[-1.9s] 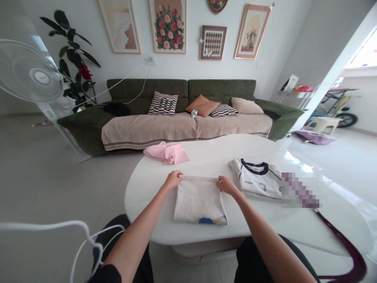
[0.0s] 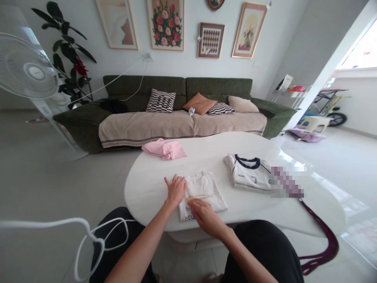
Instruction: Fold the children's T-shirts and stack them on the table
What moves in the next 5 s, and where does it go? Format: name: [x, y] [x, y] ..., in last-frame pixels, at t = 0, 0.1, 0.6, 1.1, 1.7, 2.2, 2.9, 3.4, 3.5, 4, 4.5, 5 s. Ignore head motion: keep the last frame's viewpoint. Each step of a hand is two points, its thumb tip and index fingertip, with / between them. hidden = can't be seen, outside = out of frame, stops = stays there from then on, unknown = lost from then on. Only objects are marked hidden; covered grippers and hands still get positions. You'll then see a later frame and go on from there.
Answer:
white T-shirt with colorful print: [201, 197] [198, 197] [198, 195] [230, 181] [252, 171] stops
pink T-shirt: [164, 149] [164, 149] [164, 149] [164, 149] [164, 149] [165, 149] [198, 204] [214, 250] [245, 260] [184, 180] [173, 188] [177, 197]
left hand: [187, 185]/[187, 180] [191, 190]/[189, 180] [180, 197]/[177, 187] [206, 184]/[204, 173] [228, 172]/[223, 164] [175, 161]/[176, 156] [203, 228]/[207, 215] outside/[196, 278] [185, 276]/[188, 276] [171, 160]/[168, 143] [182, 212]/[181, 197] [182, 235]/[197, 212]
right hand: [195, 210]/[189, 203] [202, 196]/[199, 186] [215, 191]/[215, 187] [237, 181]/[236, 175] [256, 168]/[261, 161] [232, 184]/[231, 178] [221, 198]/[216, 194] unknown

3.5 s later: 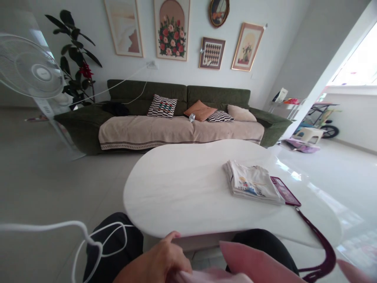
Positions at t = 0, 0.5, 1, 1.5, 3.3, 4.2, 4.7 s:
pink T-shirt: [247, 267] [185, 186] [173, 194] [177, 203] [211, 205] [190, 192] [190, 192]
left hand: [189, 282]/outside [174, 166]/[172, 149] [182, 218]/[181, 203] [182, 243]/[198, 218] [145, 129]/[148, 125] [173, 199]/[174, 190] [178, 196]/[176, 184]

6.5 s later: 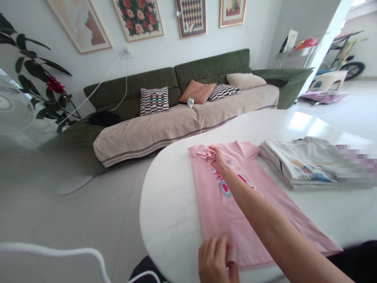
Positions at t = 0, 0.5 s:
left hand: [225, 256]/[228, 237] [236, 260]/[234, 232]
right hand: [210, 146]/[207, 148] [205, 155]/[205, 155]

